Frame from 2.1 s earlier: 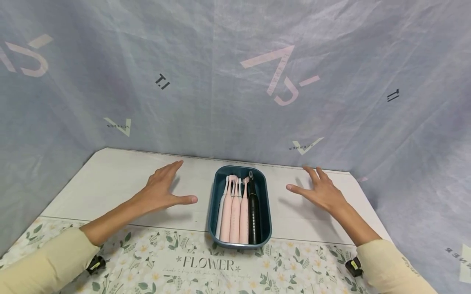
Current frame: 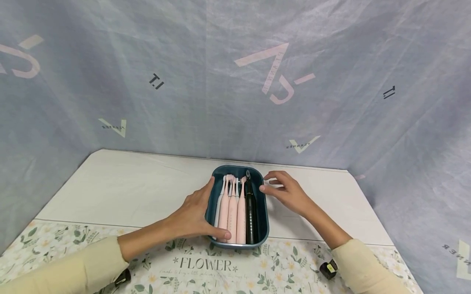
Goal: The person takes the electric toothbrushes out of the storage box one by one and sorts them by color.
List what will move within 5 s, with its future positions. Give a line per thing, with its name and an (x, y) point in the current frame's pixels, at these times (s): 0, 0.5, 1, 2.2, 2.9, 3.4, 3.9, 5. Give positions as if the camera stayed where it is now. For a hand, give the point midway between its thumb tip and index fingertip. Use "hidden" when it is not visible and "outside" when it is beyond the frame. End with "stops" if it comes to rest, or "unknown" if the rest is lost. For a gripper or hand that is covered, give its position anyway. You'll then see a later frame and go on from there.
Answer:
black electric toothbrush: (250, 211) (250, 211) (249, 209) (250, 208) (257, 191) (262, 182) (266, 176) (291, 162)
right hand: (263, 183) (251, 194) (247, 199) (249, 194) (259, 176) (267, 167) (273, 162) (298, 150)

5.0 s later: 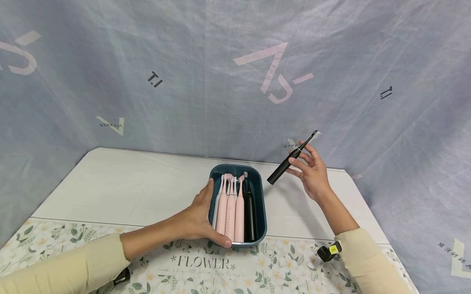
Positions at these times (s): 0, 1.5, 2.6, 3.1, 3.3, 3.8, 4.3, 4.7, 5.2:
black electric toothbrush: (289, 161) (300, 157) stops
right hand: (297, 150) (300, 151) (298, 153) (294, 160) (293, 163) (296, 167) (298, 175) (294, 179) (281, 182)

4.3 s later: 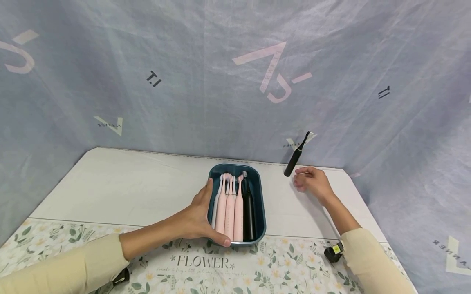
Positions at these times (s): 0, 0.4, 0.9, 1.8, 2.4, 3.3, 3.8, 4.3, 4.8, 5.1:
right hand: (297, 174) (292, 178) (280, 182) (264, 179) (254, 185) (246, 196) (247, 198) (246, 198) (245, 192) (246, 191)

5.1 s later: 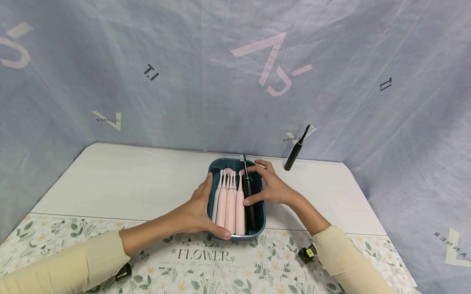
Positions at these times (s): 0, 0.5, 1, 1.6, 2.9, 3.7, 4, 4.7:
black electric toothbrush: (249, 195) (249, 190) (250, 183) (253, 178) (269, 160) (286, 152) (289, 153) (297, 153)
right hand: (246, 185) (247, 181) (247, 176) (251, 170) (271, 155) (292, 147) (295, 148) (303, 148)

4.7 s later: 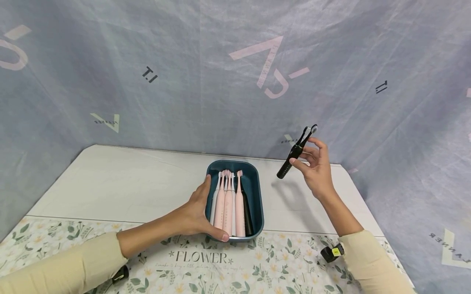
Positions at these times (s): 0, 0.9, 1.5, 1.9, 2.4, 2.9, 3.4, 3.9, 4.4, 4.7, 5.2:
black electric toothbrush: (294, 154) (310, 153) (307, 154) (305, 153) stops
right hand: (300, 150) (315, 148) (313, 149) (310, 148) (308, 149) (307, 150) (310, 152) (311, 157) (304, 165) (293, 168) (275, 173)

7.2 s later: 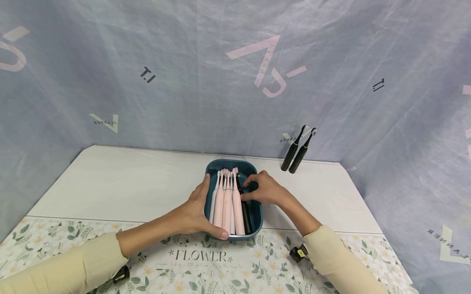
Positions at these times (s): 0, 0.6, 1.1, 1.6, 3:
black electric toothbrush: (244, 205) (244, 204) (244, 203) (246, 201) (251, 187)
right hand: (242, 193) (242, 198) (242, 195) (244, 191) (250, 182)

